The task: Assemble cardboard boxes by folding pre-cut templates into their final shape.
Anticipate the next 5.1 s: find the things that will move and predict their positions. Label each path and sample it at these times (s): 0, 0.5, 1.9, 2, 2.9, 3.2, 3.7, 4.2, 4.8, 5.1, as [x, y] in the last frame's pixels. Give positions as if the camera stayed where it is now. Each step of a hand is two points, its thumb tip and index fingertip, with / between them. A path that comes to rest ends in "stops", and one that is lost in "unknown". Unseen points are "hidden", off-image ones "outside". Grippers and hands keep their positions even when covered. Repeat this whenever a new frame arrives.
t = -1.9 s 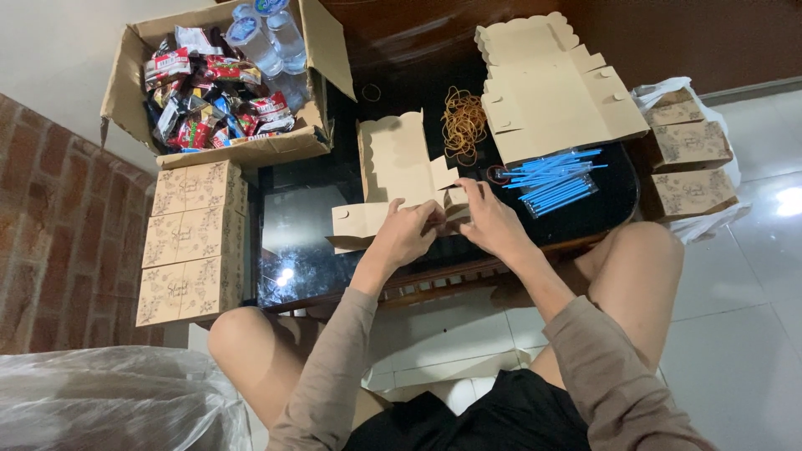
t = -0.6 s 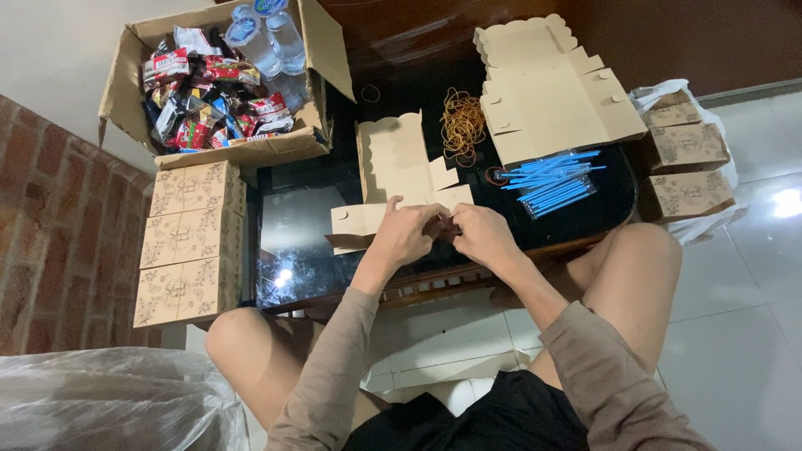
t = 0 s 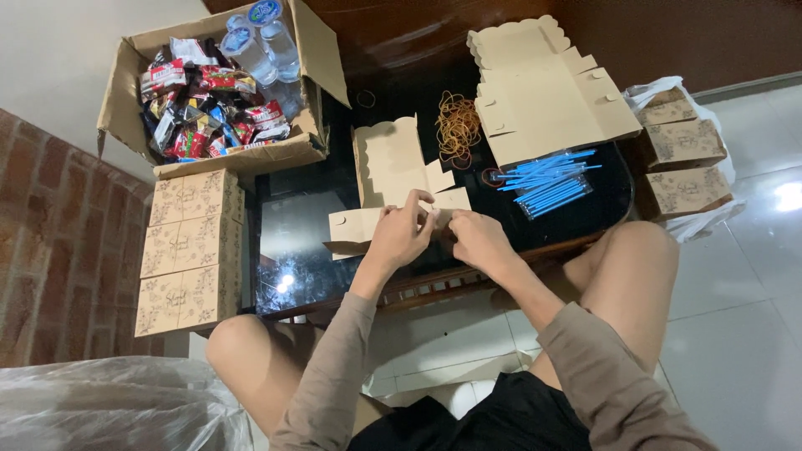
left hand: [434, 218]/[432, 206] [433, 215]/[427, 221] [433, 220]/[432, 223] stops
right hand: [460, 243]/[462, 246] [467, 218]/[464, 216] [443, 218]/[439, 221] [445, 218]/[440, 221] [438, 215]/[438, 224] stops

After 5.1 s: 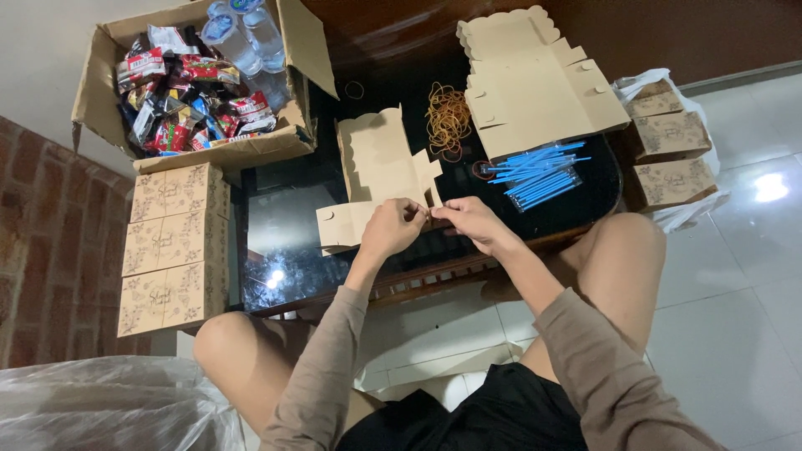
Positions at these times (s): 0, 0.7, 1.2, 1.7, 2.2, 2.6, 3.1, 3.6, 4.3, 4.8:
left hand: [426, 215]/[425, 215] [425, 213]/[425, 214] [426, 215]/[425, 213] [425, 212]/[424, 211] [426, 212]/[429, 210] [421, 222]/[425, 209] [412, 235]/[415, 228] [391, 235]/[403, 236] [375, 255]/[383, 250] [372, 257]/[388, 245]
right hand: [428, 210]/[428, 218] [432, 207]/[432, 215] [434, 211]/[435, 217] [431, 211]/[435, 216] [434, 212]/[434, 214] [432, 210]/[435, 208] [438, 228]/[431, 214] [435, 232]/[431, 216] [450, 224]/[440, 195] [395, 256]/[407, 236]

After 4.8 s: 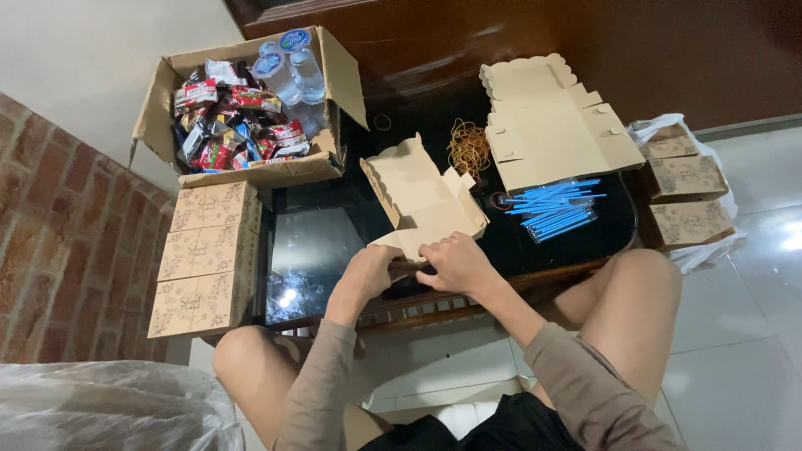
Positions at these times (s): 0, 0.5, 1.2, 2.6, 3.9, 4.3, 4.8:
left hand: [393, 274]/[409, 264] [380, 260]/[390, 240] [407, 239]/[403, 236] [396, 241]/[401, 237] [402, 248]/[408, 257] [403, 248]/[415, 258] [414, 251]/[416, 260]
right hand: [414, 275]/[427, 257] [414, 256]/[417, 254] [412, 256]/[418, 256] [411, 252]/[415, 247] [415, 246]/[418, 252] stops

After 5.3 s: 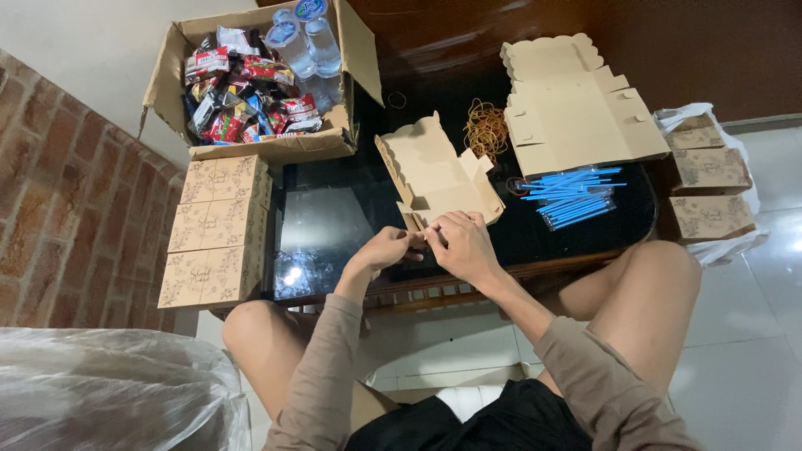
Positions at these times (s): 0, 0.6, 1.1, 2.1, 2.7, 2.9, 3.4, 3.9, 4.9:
left hand: [425, 233]/[429, 245] [414, 238]/[420, 247] [419, 236]/[421, 245] [432, 228]/[428, 240] [424, 230]/[424, 242] [419, 227]/[420, 239] [421, 230]/[421, 240] [415, 229]/[424, 240] [417, 234]/[423, 222]
right hand: [429, 230]/[431, 237] [428, 227]/[425, 232] [431, 228]/[424, 232] [435, 225]/[427, 227] [432, 229]/[434, 237] [433, 230]/[435, 237] [435, 228]/[439, 235] [435, 233]/[435, 240] [426, 234]/[438, 252]

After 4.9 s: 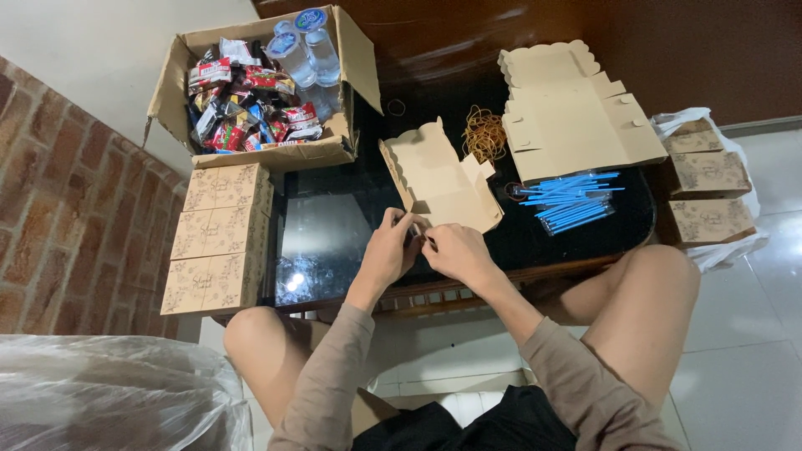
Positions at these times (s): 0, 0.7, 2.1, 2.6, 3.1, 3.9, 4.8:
partly folded brown cardboard snack box: [440, 188] [450, 203] [455, 211] stops
left hand: [418, 237]/[424, 225] [412, 254]/[419, 218] [397, 244]/[417, 219] [414, 234]/[415, 217] stops
right hand: [427, 237]/[439, 255] [415, 258]/[431, 272] [448, 253]/[434, 229] [441, 259]/[430, 233] [476, 208]/[465, 195] [515, 227]/[488, 219] [503, 220]/[488, 228]

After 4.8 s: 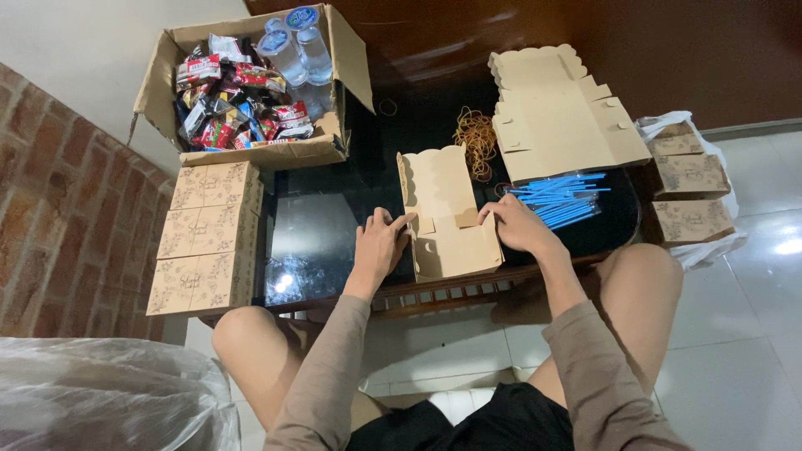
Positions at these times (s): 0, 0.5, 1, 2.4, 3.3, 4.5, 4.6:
left hand: [410, 234]/[409, 223] [409, 232]/[410, 221] [408, 235]/[412, 220] [413, 227]/[413, 212] [411, 232]/[415, 207] [422, 225]/[391, 198] [423, 225]/[392, 200]
right hand: [496, 220]/[481, 227] [484, 220]/[473, 201] [495, 224]/[477, 211] [485, 215]/[478, 199] [471, 211]/[456, 200] [464, 211]/[481, 188] [464, 214]/[475, 192]

